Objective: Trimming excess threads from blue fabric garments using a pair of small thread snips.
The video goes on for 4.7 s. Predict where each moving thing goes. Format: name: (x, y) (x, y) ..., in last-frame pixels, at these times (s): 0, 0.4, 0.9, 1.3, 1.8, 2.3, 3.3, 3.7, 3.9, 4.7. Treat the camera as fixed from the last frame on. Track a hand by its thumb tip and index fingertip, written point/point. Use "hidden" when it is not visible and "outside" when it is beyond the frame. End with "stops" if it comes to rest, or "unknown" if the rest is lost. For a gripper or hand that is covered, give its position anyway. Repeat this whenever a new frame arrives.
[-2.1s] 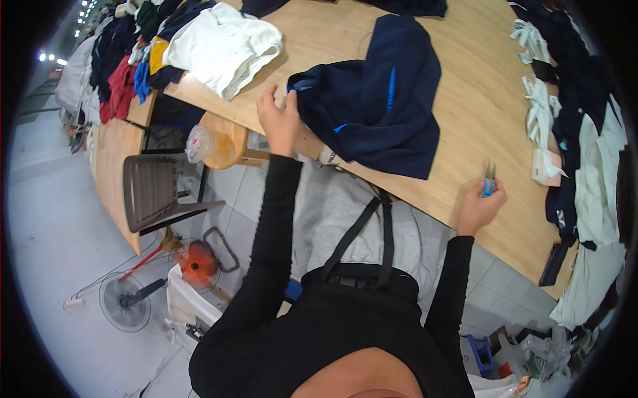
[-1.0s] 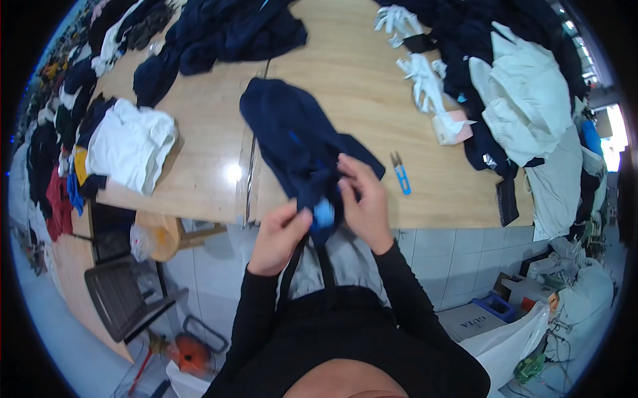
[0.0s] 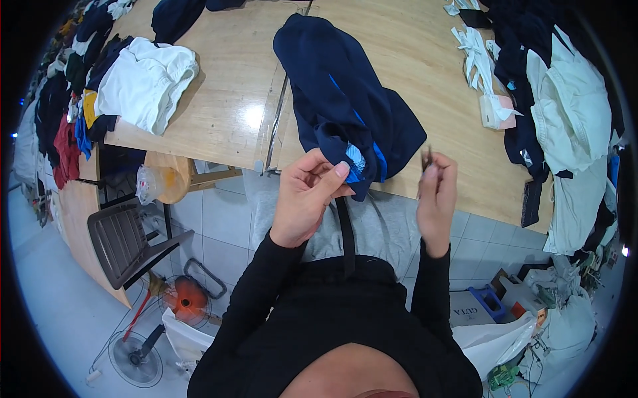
navy garment with bright blue stripe: (343, 102) (343, 103) (342, 105) (343, 104) (341, 106) (339, 101) (327, 90) stops
blue-handled thread snips: (428, 163) (384, 189) (384, 193) (409, 160) (432, 176) (436, 160) (435, 169) (437, 172) (454, 195) (508, 363)
left hand: (344, 169)/(346, 159) (347, 175)/(352, 167) (351, 181)/(354, 173) (316, 154)/(320, 143) (290, 161)/(266, 146) (284, 143)/(261, 123) (325, 153)/(319, 127) (300, 161)/(305, 141) (292, 157)/(298, 145) (294, 154)/(299, 144)
right hand: (428, 168)/(428, 158) (362, 191)/(379, 180) (363, 187)/(379, 182) (404, 165)/(408, 163) (422, 165)/(420, 169) (429, 152)/(416, 156) (428, 159)/(418, 161) (431, 161)/(419, 165) (469, 185)/(445, 200) (518, 376)/(467, 371)

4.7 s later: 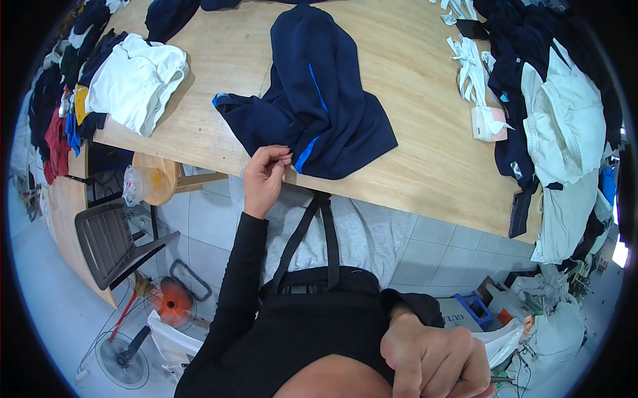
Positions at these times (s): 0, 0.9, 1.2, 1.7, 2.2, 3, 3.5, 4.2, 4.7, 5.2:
navy garment with bright blue stripe: (314, 97) (314, 97) (314, 97) (314, 97) (314, 97) (314, 97) (314, 97) (313, 95) (312, 117) (319, 125)
blue-handled thread snips: (490, 380) hidden hidden hidden hidden (487, 390) (455, 211) (404, 152) (424, 162) (421, 170)
right hand: (500, 393)/(449, 387) outside/(435, 397) outside/(435, 397) outside outside outside/(442, 389) (470, 194)/(446, 211) (391, 149)/(395, 130) (418, 143)/(416, 152) (415, 152)/(408, 157)

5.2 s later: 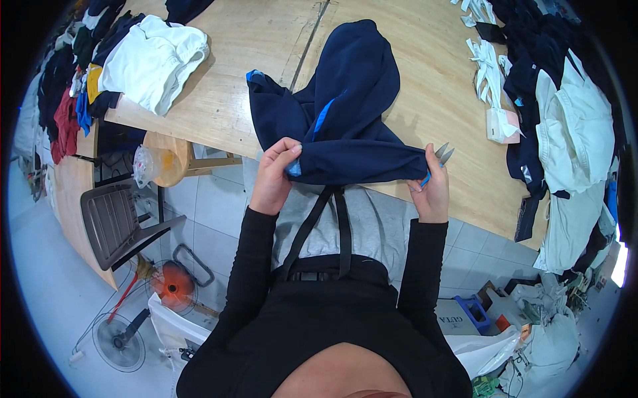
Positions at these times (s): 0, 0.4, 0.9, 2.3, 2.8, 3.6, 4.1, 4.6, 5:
blue-handled thread snips: (436, 165) (430, 164) (429, 160) hidden (390, 194) (387, 191) (401, 190) (414, 199) (407, 193)
left hand: (297, 147)/(301, 150) (296, 151)/(307, 148) (336, 158)/(331, 148) (355, 168)/(361, 166) (358, 174)/(362, 174) (359, 177)/(362, 175) (360, 170)/(364, 166) (350, 168)/(349, 130) (354, 170)/(344, 124)
right hand: (431, 147)/(423, 151) (418, 151)/(410, 147) (415, 149)/(407, 146) (399, 186)/(400, 182) (369, 189)/(381, 188) (368, 188)/(382, 186) (378, 173)/(385, 166) (393, 187)/(395, 180) (385, 183)/(389, 174)

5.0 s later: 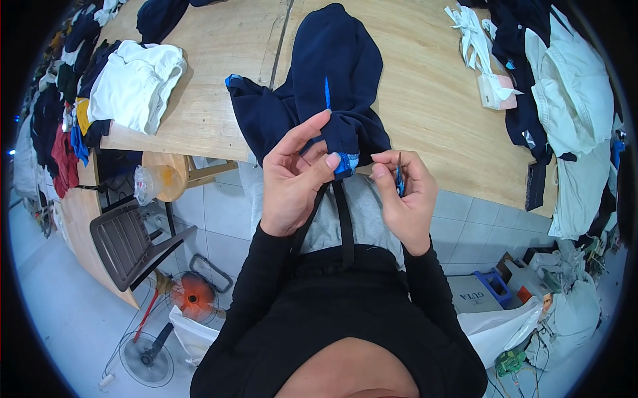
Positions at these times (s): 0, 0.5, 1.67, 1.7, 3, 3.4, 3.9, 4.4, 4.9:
blue-handled thread snips: (400, 175) (372, 174) (378, 161) (385, 170) (441, 129) (438, 130) (438, 128) (431, 121) (429, 122)
left hand: (338, 159)/(322, 113) (342, 159)/(330, 116) (333, 160)/(321, 117) (326, 156)/(313, 114) (284, 121)/(275, 120) (283, 133)/(274, 130) (280, 136)/(273, 135) (270, 139)/(264, 137) (268, 141)/(263, 139)
right hand: (375, 168)/(378, 158) (352, 178)/(365, 165) (372, 159)/(377, 150) (370, 159)/(375, 149) (438, 132)/(445, 120) (439, 133)/(448, 116) (438, 134)/(448, 115) (433, 134)/(442, 110) (431, 132)/(439, 107)

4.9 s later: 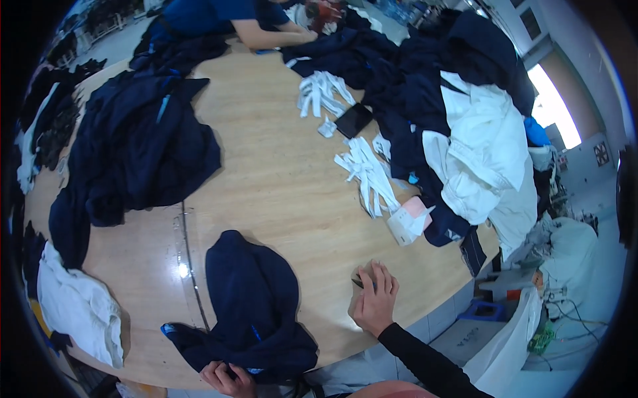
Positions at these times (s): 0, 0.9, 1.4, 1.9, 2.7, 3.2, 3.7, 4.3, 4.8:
blue-handled thread snips: (358, 284) (366, 284) (367, 283) (366, 283) (375, 290) stops
left hand: (229, 364)/(225, 363) (243, 353)/(228, 351) (246, 346)/(222, 331) (245, 342)/(219, 331) (216, 381)/(191, 343) (199, 380)/(190, 351) (203, 380)/(186, 345) stops
right hand: (363, 295)/(362, 270) (363, 287)/(366, 268) (364, 288)/(366, 269) (367, 283)/(368, 266) (413, 277)/(427, 280) (413, 296)/(426, 290) (411, 289)/(423, 281) (414, 284)/(426, 276) (411, 271)/(424, 268)

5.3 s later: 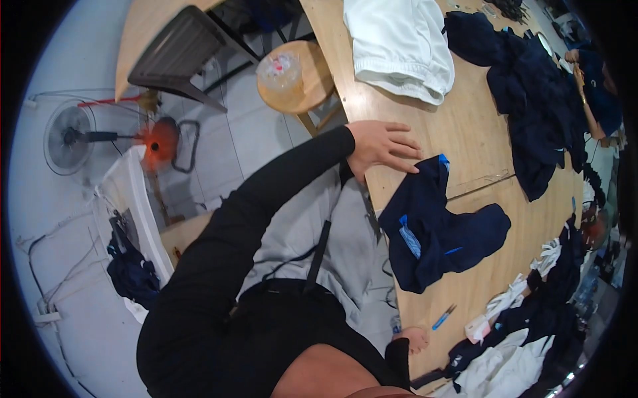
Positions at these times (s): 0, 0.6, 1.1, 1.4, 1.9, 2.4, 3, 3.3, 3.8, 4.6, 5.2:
left hand: (366, 179)/(423, 174) (367, 180)/(419, 176) (374, 205)/(383, 193) (382, 212)/(396, 198) (383, 200)/(391, 195) (383, 210)/(393, 206) (382, 211)/(386, 202) (384, 213)/(384, 201) (384, 208)/(383, 201) (404, 218)/(402, 218) (320, 197)/(323, 187)
right hand: (425, 339)/(425, 344) (430, 338)/(424, 341) (432, 338)/(429, 337) (431, 341)/(426, 341) (430, 338)/(427, 342) (431, 337)/(428, 340) (432, 337)/(427, 339) (430, 336)/(427, 339) (432, 332)/(429, 336) (435, 330)/(433, 335) (432, 336)/(426, 337)

